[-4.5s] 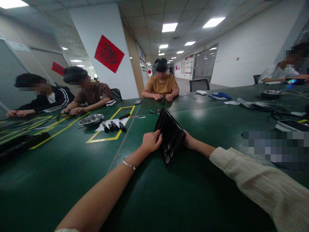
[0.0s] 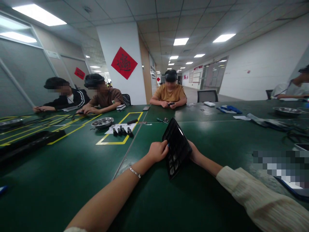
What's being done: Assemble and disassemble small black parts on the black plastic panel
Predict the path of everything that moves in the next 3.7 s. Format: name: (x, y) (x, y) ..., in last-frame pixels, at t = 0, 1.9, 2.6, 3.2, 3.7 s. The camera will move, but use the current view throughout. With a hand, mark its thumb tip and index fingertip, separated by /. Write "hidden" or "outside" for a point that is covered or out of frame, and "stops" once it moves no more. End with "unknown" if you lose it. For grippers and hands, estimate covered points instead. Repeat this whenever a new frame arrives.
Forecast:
black plastic panel: (177, 147) (170, 158) (165, 162) (168, 160) (196, 143)
small black part with screw bag: hidden (184, 142) (171, 144) (172, 146) (197, 133)
left hand: (168, 146)/(166, 149) (161, 142)/(160, 143) (143, 133)/(145, 135) (143, 134)/(145, 135) (149, 136)/(151, 137)
right hand: (182, 140)/(178, 142) (180, 143)/(181, 135) (164, 149)/(168, 134) (150, 179)/(145, 167) (178, 148)/(177, 143)

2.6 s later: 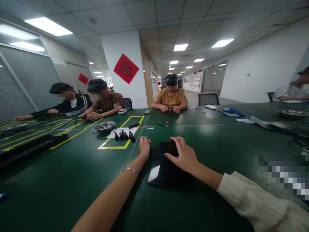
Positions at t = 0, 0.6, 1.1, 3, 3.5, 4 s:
black plastic panel: (169, 168) (172, 165) (200, 147) hidden (260, 144) (260, 144)
small black part with screw bag: (174, 148) (175, 150) (201, 137) hidden hidden hidden
left hand: (146, 137)/(148, 139) (145, 138)/(148, 139) (152, 139)/(154, 141) stops
right hand: (168, 154)/(171, 138) (153, 185)/(148, 172) (181, 152)/(180, 147) unknown

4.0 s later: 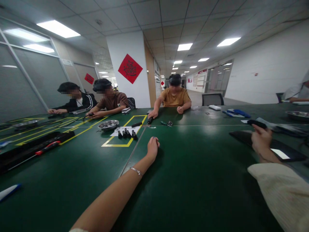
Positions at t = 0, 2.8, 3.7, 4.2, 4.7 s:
black plastic panel: (265, 146) hidden (194, 175) stops

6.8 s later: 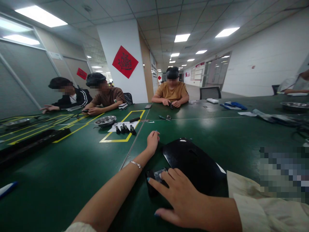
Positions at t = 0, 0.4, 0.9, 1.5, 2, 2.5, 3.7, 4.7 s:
small black part with screw bag: (154, 182) (157, 188) (158, 186) (189, 143) (191, 145) (192, 145) (192, 149) hidden
left hand: (157, 132)/(159, 135) (157, 132)/(159, 135) (157, 132)/(159, 135) (157, 132)/(159, 135) (157, 132)/(159, 135) (157, 132)/(159, 135) (174, 146)/(174, 143) (177, 154)/(178, 151)
right hand: (157, 219)/(149, 181) (156, 210)/(152, 184) (161, 189)/(154, 180) (190, 141)/(182, 134) (190, 140)/(182, 136) (193, 144)/(185, 137) (192, 129)/(190, 126) (178, 154)/(173, 144)

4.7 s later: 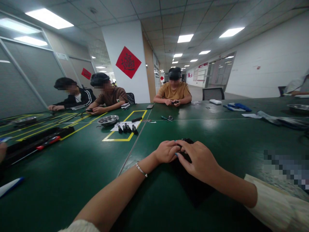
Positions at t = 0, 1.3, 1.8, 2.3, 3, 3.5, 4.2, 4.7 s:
black plastic panel: (194, 171) (191, 147) (189, 146) (185, 146) (181, 144) stops
left hand: (179, 155)/(179, 151) (173, 142)/(172, 145) (177, 146)/(174, 145) (176, 145)/(173, 145) (174, 141)/(169, 146) stops

